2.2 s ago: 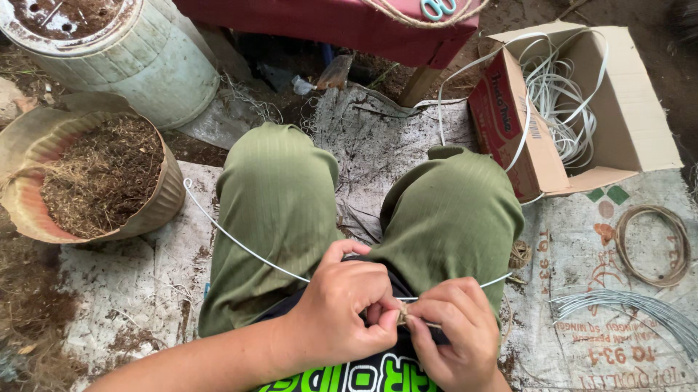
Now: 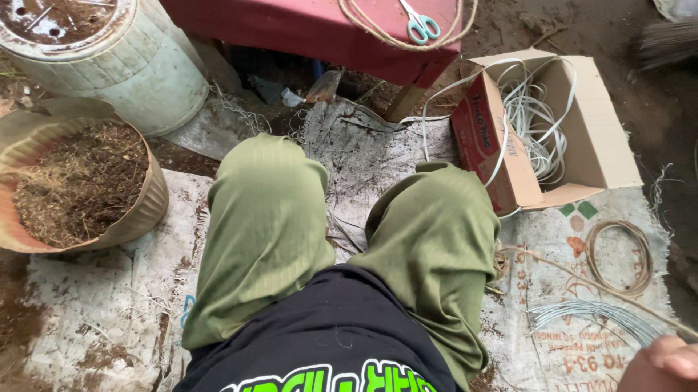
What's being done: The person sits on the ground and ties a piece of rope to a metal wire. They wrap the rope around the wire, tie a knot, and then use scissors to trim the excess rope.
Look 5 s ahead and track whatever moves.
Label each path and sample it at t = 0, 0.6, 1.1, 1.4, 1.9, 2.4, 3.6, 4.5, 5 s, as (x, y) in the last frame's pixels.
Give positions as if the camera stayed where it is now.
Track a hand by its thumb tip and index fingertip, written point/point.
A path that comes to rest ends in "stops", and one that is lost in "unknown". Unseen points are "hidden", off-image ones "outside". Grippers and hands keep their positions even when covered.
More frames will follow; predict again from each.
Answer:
thin metal wire with looped ends: hidden (475, 278) (475, 291) (473, 303) (471, 309) (453, 306) hidden hidden hidden
piece of brown jute rope: hidden (580, 336) (478, 308) hidden hidden hidden (486, 320) (493, 312) (512, 319)
left hand: (114, 133)/(121, 144) (455, 278)/(450, 284) (449, 293)/(462, 293) (445, 304)/(457, 303) (446, 310)/(453, 308) (442, 313)/(445, 309) (463, 320)/(459, 327) (448, 325)/(444, 318) (456, 335)/(449, 331)

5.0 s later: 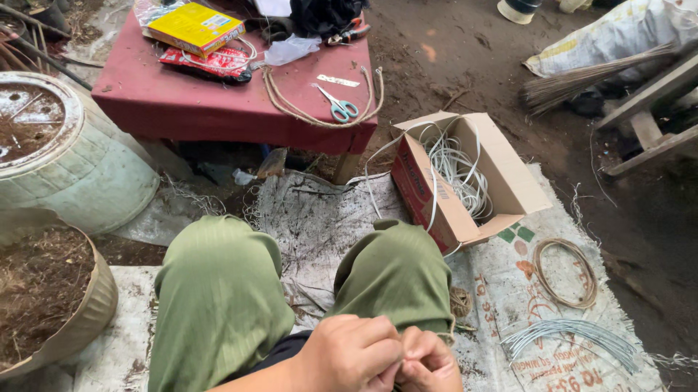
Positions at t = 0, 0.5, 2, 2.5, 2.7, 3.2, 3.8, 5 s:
thin metal wire with looped ends: hidden (404, 349) (401, 358) (398, 355) (397, 354) (391, 349) hidden (396, 376)
piece of brown jute rope: (447, 332) (413, 331) (431, 344) (437, 343) (403, 344) (405, 347) (410, 327) (440, 349)
left hand: (395, 361)/(386, 359) (394, 355)/(387, 350) (389, 365)/(389, 352) (394, 358)/(391, 354) (393, 358)/(385, 349) (390, 346)/(383, 339) (381, 362)/(378, 351) (382, 370)/(368, 366)
right hand: (407, 363)/(415, 357) (417, 356)/(419, 349) (413, 357)/(408, 358) (412, 358)/(407, 357) (412, 364)/(414, 355) (413, 354)/(411, 340) (403, 354)/(403, 352) (415, 379)/(415, 387)

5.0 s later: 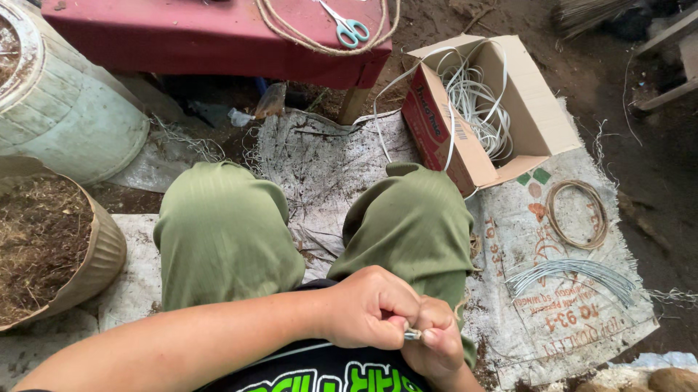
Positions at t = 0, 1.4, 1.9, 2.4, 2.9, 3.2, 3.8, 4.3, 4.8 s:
thin metal wire with looped ends: (410, 334) hidden hidden (383, 310) (378, 319) (374, 325) hidden hidden hidden
piece of brown jute rope: (458, 309) hidden hidden (464, 332) (469, 345) (475, 358) (471, 367) stops
left hand: (398, 330)/(382, 326) (396, 333)/(384, 321) (397, 324)/(384, 315) (381, 303)/(367, 299) (368, 312)/(368, 309) (377, 327)/(374, 315) (351, 326)/(345, 323) (339, 334)/(345, 324) (345, 326)/(347, 324)
right hand: (429, 337)/(427, 342) (408, 325)/(415, 320) (405, 320)/(406, 318) (388, 322)/(390, 322) (385, 327)/(390, 323) (385, 333)/(392, 329) (377, 344)/(390, 334) (369, 343)/(383, 337) (373, 346)/(382, 343)

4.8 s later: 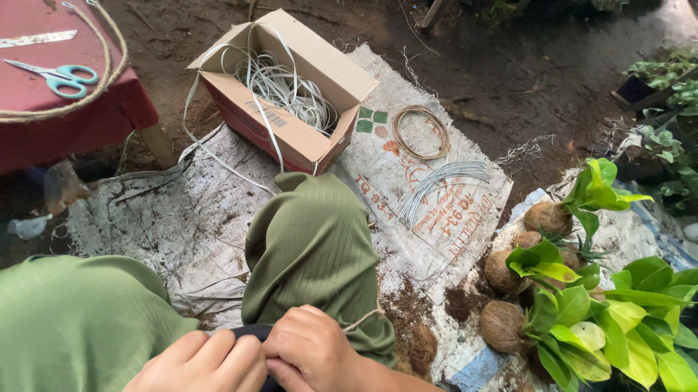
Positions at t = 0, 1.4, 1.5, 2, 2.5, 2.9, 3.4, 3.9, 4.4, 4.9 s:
thin metal wire with looped ends: hidden (279, 326) (282, 323) (283, 318) (279, 319) (272, 329) (264, 317) (257, 304) (258, 317) hidden
piece of brown jute rope: (363, 318) (281, 324) (285, 321) (285, 311) (284, 314) (287, 315) (295, 286) (274, 260) stops
left hand: (231, 367)/(229, 365) (270, 327)/(264, 328) (273, 322)/(267, 323) (275, 311)/(271, 318) (272, 314)/(268, 314) (283, 306)/(295, 322) (299, 299)/(294, 309) (263, 282)/(262, 287) (272, 290)/(273, 295) (266, 304)/(255, 309)
right hand: (267, 365)/(271, 356) (292, 327)/(294, 321) (295, 323)/(297, 319) (300, 309)/(293, 304) (295, 319)/(291, 310) (285, 320)/(283, 315) (294, 314)/(293, 316) (294, 312)/(300, 305) (271, 312)/(266, 317) (276, 308)/(280, 309)

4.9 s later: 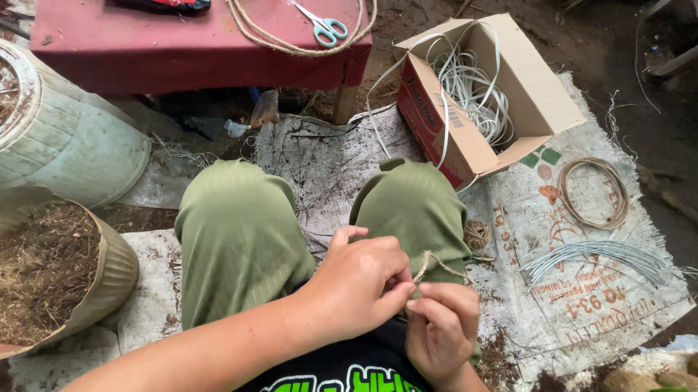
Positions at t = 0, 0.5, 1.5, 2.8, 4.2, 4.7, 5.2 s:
piece of brown jute rope: (432, 259) (444, 265) (451, 278) (450, 282) (450, 286) (452, 286) (458, 284)
left hand: (409, 290)/(396, 288) (408, 293)/(403, 291) (403, 306)/(398, 304) (400, 303)/(399, 297) (402, 305)/(405, 300) (400, 312)/(385, 314) (394, 313)/(383, 314)
right hand: (409, 296)/(417, 301) (412, 298)/(420, 294) (417, 298)/(417, 295) (411, 308)/(415, 304) (415, 314)/(416, 308) (411, 318)/(416, 314) (404, 318)/(416, 307)

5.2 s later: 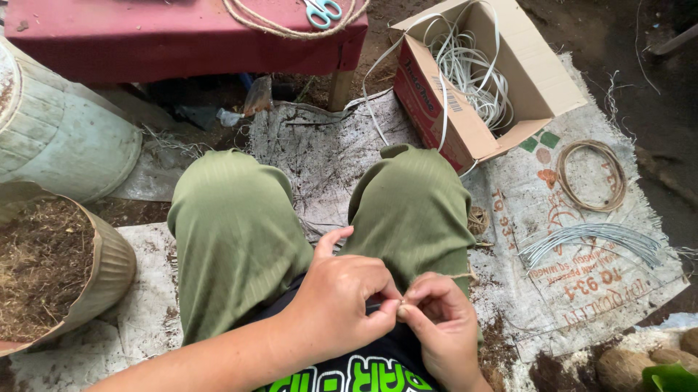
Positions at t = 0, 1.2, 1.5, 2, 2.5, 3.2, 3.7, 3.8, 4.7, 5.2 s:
thin metal wire with looped ends: hidden hidden hidden (392, 294) (393, 295) (392, 304) (401, 298) (399, 289) (399, 287) (401, 281)
piece of brown jute rope: (456, 277) (445, 279) (445, 278) (446, 282) (444, 282) (441, 283) (440, 281) (445, 281) (446, 284) (437, 282)
left hand: (391, 307)/(380, 308) (386, 275)/(373, 276) (392, 277)/(379, 276) (388, 285)/(379, 283) (388, 284)/(383, 280) (384, 298)/(381, 297) (392, 292)/(378, 291) (390, 287)/(380, 283) (386, 289)/(385, 277) (391, 281)/(383, 282)
right hand: (401, 311)/(414, 299) (403, 299)/(405, 302) (407, 300)/(409, 307) (401, 299)/(399, 294) (401, 301)/(400, 297) (406, 306)/(404, 304) (409, 305)/(407, 308) (412, 298)/(411, 303) (415, 298)/(414, 295) (397, 289)/(401, 289)

